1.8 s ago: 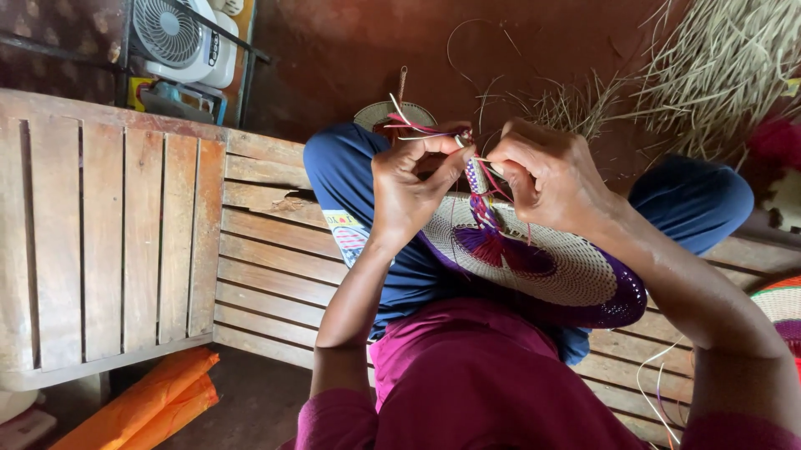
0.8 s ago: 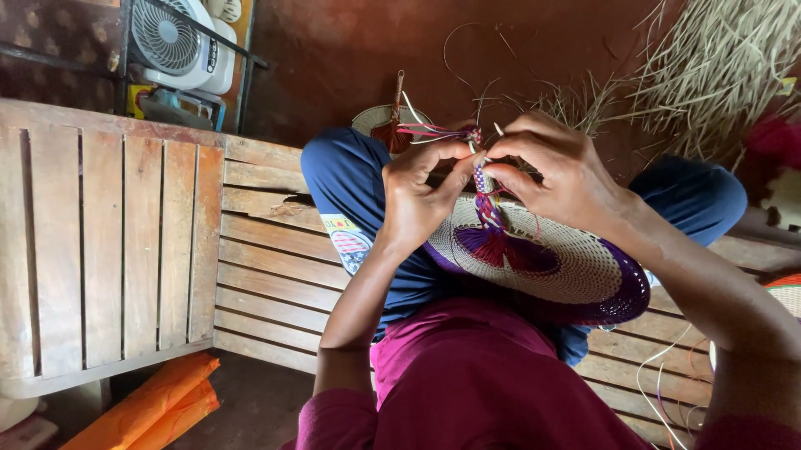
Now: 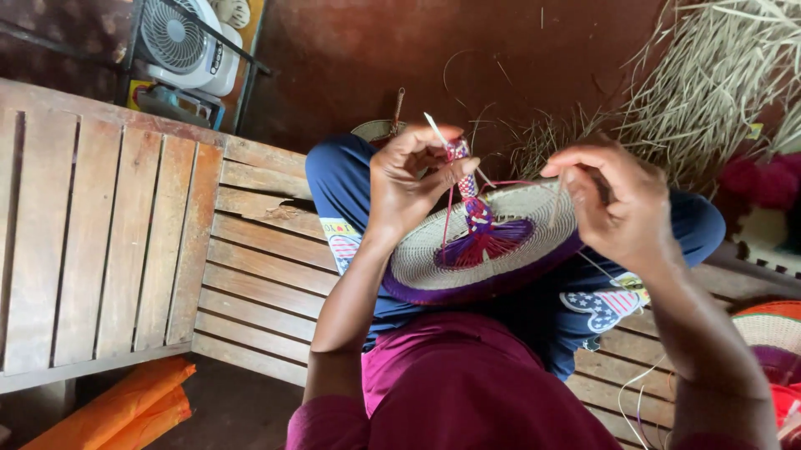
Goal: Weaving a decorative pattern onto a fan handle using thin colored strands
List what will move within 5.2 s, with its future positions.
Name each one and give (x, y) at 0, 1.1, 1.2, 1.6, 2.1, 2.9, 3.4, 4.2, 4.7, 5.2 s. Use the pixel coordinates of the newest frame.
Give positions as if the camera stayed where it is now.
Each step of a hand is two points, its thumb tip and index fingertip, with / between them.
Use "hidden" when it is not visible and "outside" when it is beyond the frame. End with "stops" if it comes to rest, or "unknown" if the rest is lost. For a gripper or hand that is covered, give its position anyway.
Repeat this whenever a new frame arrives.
purple and cream woven fan with patterned handle: (483, 234) (498, 227) (501, 231) (496, 224) stops
thin cream weaving strand: (558, 190) (506, 175) (515, 184) (502, 140) (490, 140) (478, 132) (477, 131) (471, 132) (474, 132) (479, 146)
left hand: (475, 165)/(454, 141) (483, 145)/(481, 131) (491, 155)/(487, 138) (474, 125)/(477, 115) (466, 124)/(472, 116) (465, 121)/(470, 117) (473, 143)/(474, 138) (466, 122)/(458, 117) (458, 115)/(450, 114) (472, 119)/(464, 116)
right hand: (569, 166)/(554, 162) (487, 300)/(481, 293) (515, 256)/(513, 248) (513, 147)/(501, 133) (505, 145)/(485, 129) (488, 137)/(477, 134) (489, 130)/(483, 133) (486, 129)/(480, 137) (499, 128)/(486, 140) (492, 150)/(485, 153)

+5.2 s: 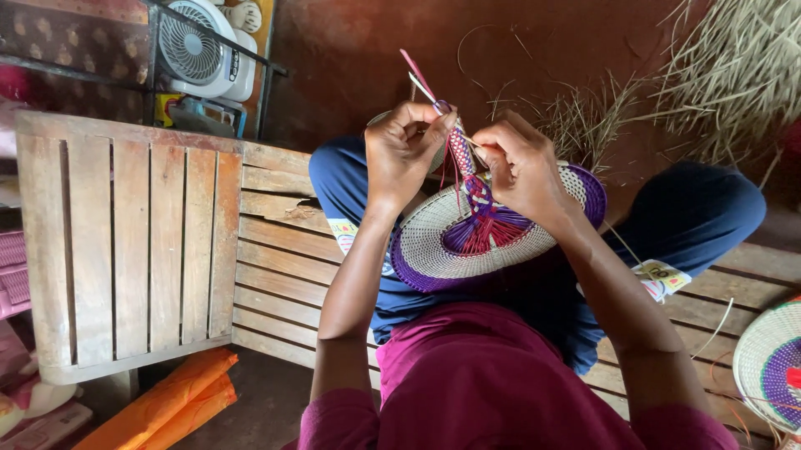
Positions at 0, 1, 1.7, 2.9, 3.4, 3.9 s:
purple and cream woven fan with patterned handle: (488, 222) (500, 226) stops
thin cream weaving strand: (471, 141) (497, 148) (538, 131) (497, 146) (489, 143) (492, 151)
left hand: (455, 116)/(447, 114) (482, 133)/(471, 124) (482, 125)/(478, 116) (483, 126)/(475, 121) (486, 124)/(482, 121) (476, 132)/(473, 121)
right hand: (484, 144)/(476, 149) (502, 150)/(507, 156) (544, 145)/(519, 136) (507, 149)/(488, 132) (510, 147)/(486, 131) (500, 141)/(492, 144)

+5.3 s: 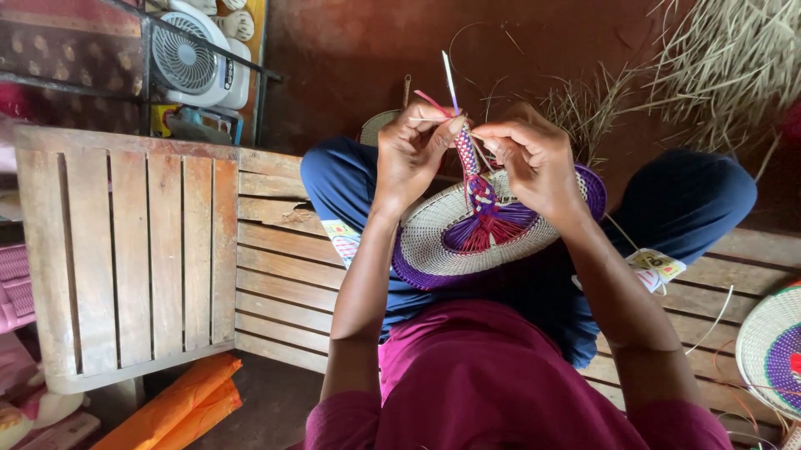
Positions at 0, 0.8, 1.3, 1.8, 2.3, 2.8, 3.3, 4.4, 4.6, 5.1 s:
thin cream weaving strand: (477, 141) (474, 141) (473, 142) (467, 133) (464, 133) (464, 128) (471, 146) (458, 121) (461, 120) (464, 127)
left hand: (460, 124)/(456, 116) (459, 123)/(453, 114) (458, 125)/(452, 116) (455, 121)/(451, 113) (450, 119)/(447, 112) (443, 116)/(449, 114) (469, 131)/(464, 134) (444, 110)/(436, 105) (442, 111)/(433, 108) (450, 110)/(440, 108)
right hand: (491, 136)/(478, 133) (497, 130)/(477, 132) (495, 132)/(470, 133) (486, 134)/(469, 136) (486, 134)/(469, 138) (484, 127)/(471, 132) (487, 145)/(475, 125) (473, 116)/(462, 119) (478, 120)/(462, 119) (487, 133)/(471, 132)

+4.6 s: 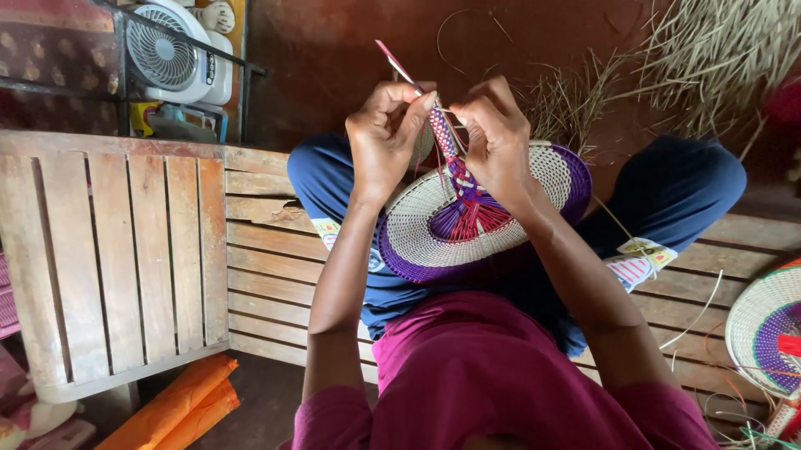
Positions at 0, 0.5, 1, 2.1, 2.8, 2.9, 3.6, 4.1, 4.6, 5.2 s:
thin cream weaving strand: (451, 111) (455, 119) (465, 116) (461, 106) (477, 135) (479, 136) (475, 126) stops
left hand: (431, 103)/(422, 100) (439, 101)/(429, 100) (450, 98)/(442, 106) (454, 98)/(453, 99) (460, 109)/(457, 93) (462, 109)/(459, 93) (461, 103)/(447, 97) (460, 105)/(443, 101) stops
right hand: (469, 112)/(452, 111) (478, 125)/(462, 124) (485, 127)/(474, 123) (462, 111)/(462, 111) (486, 157)/(485, 153) (478, 156)/(479, 152) (496, 128)/(476, 112) (489, 122)/(472, 108) (486, 127)/(470, 118) (483, 133)/(470, 123)

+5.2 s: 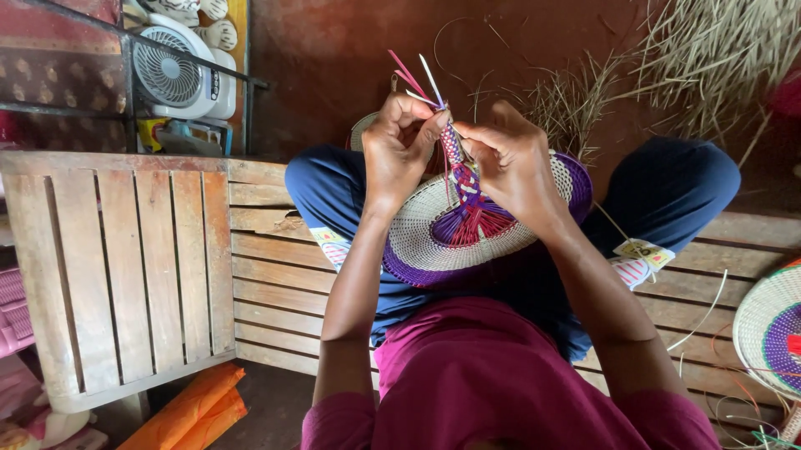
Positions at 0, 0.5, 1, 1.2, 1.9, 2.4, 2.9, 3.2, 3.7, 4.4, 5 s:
thin cream weaving strand: (458, 136) (456, 132) (458, 136) (456, 134) (455, 139) (454, 137) (452, 138) (452, 137) (445, 128) stops
left hand: (447, 116)/(431, 116) (441, 117)/(429, 116) (445, 127)/(429, 126) (442, 125)/(428, 126) (441, 128)/(428, 126) (442, 126)/(430, 127) (441, 128)/(427, 128) (439, 127)/(424, 127) (428, 119)/(424, 116) (438, 140)/(436, 147) (450, 137)/(443, 133)

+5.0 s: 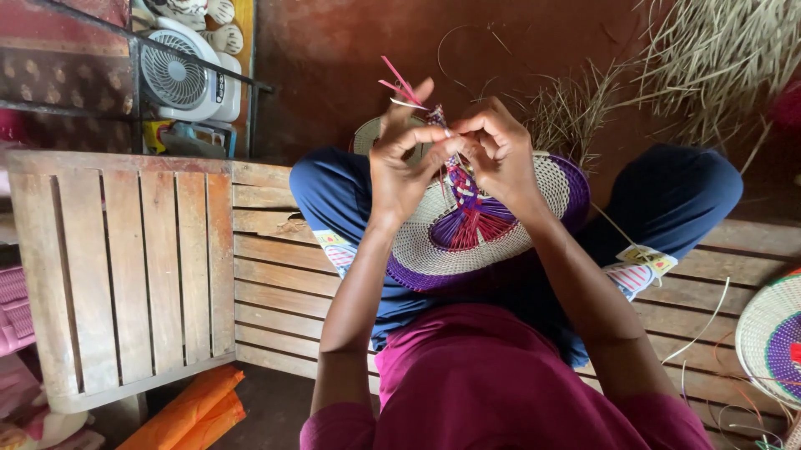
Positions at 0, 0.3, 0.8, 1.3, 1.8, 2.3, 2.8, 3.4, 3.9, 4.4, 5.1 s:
purple and cream woven fan with patterned handle: (473, 217) (473, 217) (472, 217) (475, 218) (477, 216) (479, 215) (477, 216) (468, 225) (439, 230) (410, 240) (402, 239)
thin cream weaving strand: (451, 132) (447, 128) (450, 130) (463, 133) (476, 129) (474, 131) (466, 133) (457, 146) (459, 155) (388, 165) (381, 169)
left hand: (456, 142)/(450, 137) (442, 120)/(434, 122) (437, 115)/(431, 118) (443, 118)/(438, 119) (448, 121)/(444, 117) (452, 118)/(449, 120) (454, 123)/(451, 126) (447, 130)/(443, 133) (407, 139)/(393, 128) (380, 156)/(372, 143) (374, 160)/(369, 145)
right hand: (462, 139)/(460, 136) (458, 128)/(450, 129) (462, 125)/(453, 132) (480, 132)/(467, 133) (487, 135)/(483, 133) (483, 134)/(481, 133) (461, 135)/(472, 133) (483, 143)/(477, 154) (480, 162)/(467, 135) (406, 162)/(376, 154) (406, 168)/(370, 156)

